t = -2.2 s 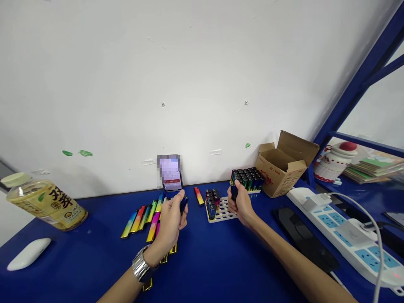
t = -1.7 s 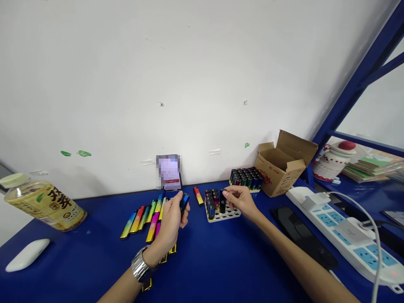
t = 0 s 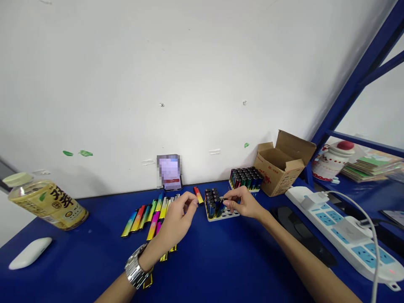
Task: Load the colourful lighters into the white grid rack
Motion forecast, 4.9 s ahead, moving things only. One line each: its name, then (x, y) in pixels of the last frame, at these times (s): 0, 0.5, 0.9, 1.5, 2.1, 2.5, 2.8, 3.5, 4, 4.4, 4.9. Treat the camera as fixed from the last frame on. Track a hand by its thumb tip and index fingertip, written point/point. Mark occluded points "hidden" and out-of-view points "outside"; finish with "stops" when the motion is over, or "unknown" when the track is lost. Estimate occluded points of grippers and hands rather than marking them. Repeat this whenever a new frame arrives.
white grid rack: (222, 211) (222, 210) (217, 216) (204, 213) (209, 213) stops
blue gradient lighter: (219, 206) (202, 216) stops
yellow and silver lighter: hidden (174, 232) (186, 231) (209, 219) (217, 196) (219, 183) (220, 188) (218, 190) (213, 191) (210, 189) (207, 196)
blue gradient lighter: hidden hidden hidden (184, 229) (173, 227) (179, 230) stops
left hand: (199, 200)/(199, 206) (175, 225)/(165, 228) (180, 238)/(178, 225) (186, 231)/(182, 208) (182, 223)/(177, 214) (187, 226)/(183, 217) stops
right hand: (220, 204)/(224, 207) (230, 222)/(222, 200) (230, 225)/(218, 210) (200, 217)/(208, 225) (221, 182)/(222, 185) (213, 180)/(215, 189) (212, 189)/(222, 197) (211, 189)/(219, 198) (205, 190)/(203, 193) (202, 191)/(208, 190) (202, 190)/(206, 191)

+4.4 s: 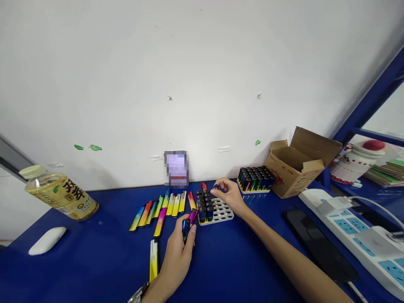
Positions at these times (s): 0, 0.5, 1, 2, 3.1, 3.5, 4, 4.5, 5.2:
yellow and silver lighter: (218, 188) (214, 194) (214, 196) (214, 199) (214, 199) (214, 199) (214, 199) hidden hidden
magenta and yellow lighter: (193, 216) (192, 217) (193, 221) (230, 188) (230, 191) (232, 187) (222, 196) (217, 199) hidden
blue gradient lighter: (186, 227) (185, 227) (185, 238) (182, 242) (183, 241) (184, 240) (185, 239) stops
left hand: (196, 223)/(192, 217) (195, 224)/(191, 216) (193, 234)/(188, 221) (192, 230)/(182, 250) (193, 231)/(184, 248) (195, 228)/(185, 247) (197, 229)/(185, 248) (198, 229)/(187, 247) (200, 234)/(190, 235)
right hand: (210, 189)/(216, 189) (210, 188)/(214, 189) (195, 220)/(201, 222) (224, 183)/(234, 196) (225, 188)/(233, 198) (221, 186)/(230, 187) (222, 184)/(217, 190) (217, 192)/(216, 192) (201, 221)/(208, 221)

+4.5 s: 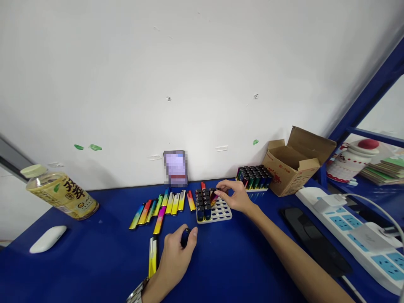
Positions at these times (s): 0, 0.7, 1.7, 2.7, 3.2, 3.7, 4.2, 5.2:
blue gradient lighter: (185, 237) (186, 236) (217, 200) (216, 200) hidden hidden hidden hidden
red and yellow lighter: (203, 185) (203, 185) (203, 185) (203, 185) (203, 185) (204, 185) (217, 185) (236, 189)
pink and yellow gradient lighter: (160, 220) (160, 220) (160, 220) (160, 220) (162, 214) (173, 220) (158, 154) (184, 213)
yellow and silver lighter: (153, 256) (153, 256) (153, 256) (160, 232) (163, 223) (170, 229) (161, 163) (179, 219)
left hand: (197, 226)/(186, 244) (199, 231)/(189, 232) (201, 240)/(199, 234) (162, 241)/(155, 244) (160, 225)/(158, 227) (170, 229)/(165, 234) (167, 160)/(172, 160) (190, 214)/(189, 218)
right hand: (216, 191)/(214, 191) (199, 218)/(207, 219) (214, 205)/(220, 196) (212, 203)/(219, 197) (217, 180)/(219, 189) (202, 186)/(204, 191) (216, 180)/(213, 181) (234, 178)/(235, 193)

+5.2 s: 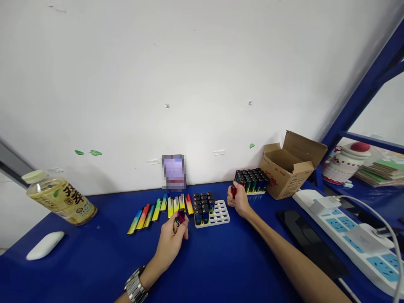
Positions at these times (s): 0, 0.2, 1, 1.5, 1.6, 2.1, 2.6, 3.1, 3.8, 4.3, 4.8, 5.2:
red and yellow lighter: (234, 192) (232, 193) (214, 212) (213, 210) (213, 210) (212, 209) (212, 209) (212, 209) (212, 209) hidden hidden hidden
pink and yellow gradient lighter: (182, 216) (182, 217) (182, 217) (185, 220) (186, 220) (208, 188) (234, 188) (232, 196) (224, 218) (212, 212) stops
yellow and silver lighter: (177, 223) (177, 223) (177, 225) (180, 228) (181, 228) (178, 228) (183, 229) (183, 230) (182, 228) (181, 230) (175, 227) (173, 223)
left hand: (188, 218)/(187, 222) (189, 218)/(188, 222) (189, 217)/(189, 222) (191, 221)/(191, 222) (192, 222)/(192, 224) (190, 222)/(192, 222) (195, 222)/(193, 228) (195, 222)/(194, 228) (194, 219)/(192, 226) (195, 220)/(192, 225) (175, 213)/(181, 231) (172, 208)/(179, 225)
right hand: (231, 181)/(233, 196) (230, 181)/(231, 197) (215, 206)/(218, 213) (213, 210)/(218, 210) (209, 211)/(213, 203) (210, 190)/(208, 191) (234, 178)/(230, 191) (230, 184)/(232, 200) (215, 209)/(219, 215) (213, 209)/(223, 217) (211, 207)/(223, 215) (219, 191)/(222, 204)

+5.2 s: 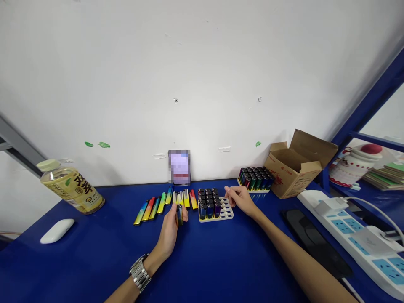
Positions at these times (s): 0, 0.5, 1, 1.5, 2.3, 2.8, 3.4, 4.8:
yellow and silver lighter: (179, 215) (181, 216) (181, 216) (183, 213) (232, 178) (221, 192) hidden (221, 195)
yellow and silver lighter: (181, 199) (181, 199) (181, 199) (181, 199) (181, 199) (180, 208) (223, 213) (238, 191)
yellow and silver lighter: (175, 199) (175, 199) (175, 199) (175, 199) (175, 199) (181, 204) (188, 211) (181, 213)
left hand: (177, 201)/(184, 218) (179, 206)/(180, 224) (181, 206)/(180, 225) (180, 208)/(190, 210) (189, 210)/(184, 196) (178, 213)/(177, 205) (184, 217)/(182, 195) (180, 203)/(177, 225)
right hand: (224, 187)/(226, 200) (223, 190)/(225, 202) (222, 190)/(226, 203) (230, 186)/(233, 200) (240, 172)/(238, 175) (221, 190)/(220, 193) (210, 208)/(213, 211) (238, 179)/(237, 196)

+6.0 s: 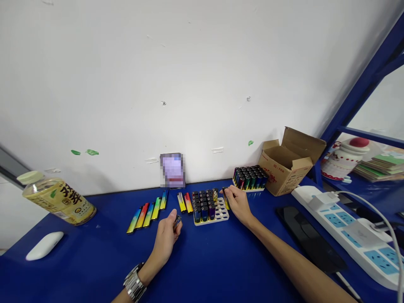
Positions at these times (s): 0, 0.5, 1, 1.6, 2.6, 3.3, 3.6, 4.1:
yellow and silver lighter: (177, 222) (179, 219) (189, 219) (220, 189) (218, 200) hidden hidden hidden
yellow and silver lighter: (181, 202) (181, 202) (181, 202) (181, 202) (180, 211) (187, 231) (180, 215) (182, 223)
red and yellow lighter: (188, 203) (188, 203) (188, 203) (188, 203) (184, 214) (196, 223) (236, 185) (233, 196)
left hand: (176, 206)/(175, 233) (175, 207)/(183, 223) (182, 218)/(184, 220) (190, 221)/(189, 202) (179, 220)/(178, 208) (191, 238)/(189, 215) (184, 218)/(183, 212) (190, 221)/(176, 232)
right hand: (226, 188)/(222, 197) (219, 195)/(218, 201) (197, 226)/(200, 215) (229, 180)/(229, 184) (220, 195)/(216, 197) (193, 226)/(192, 217) (229, 185)/(227, 191) (233, 181)/(230, 200)

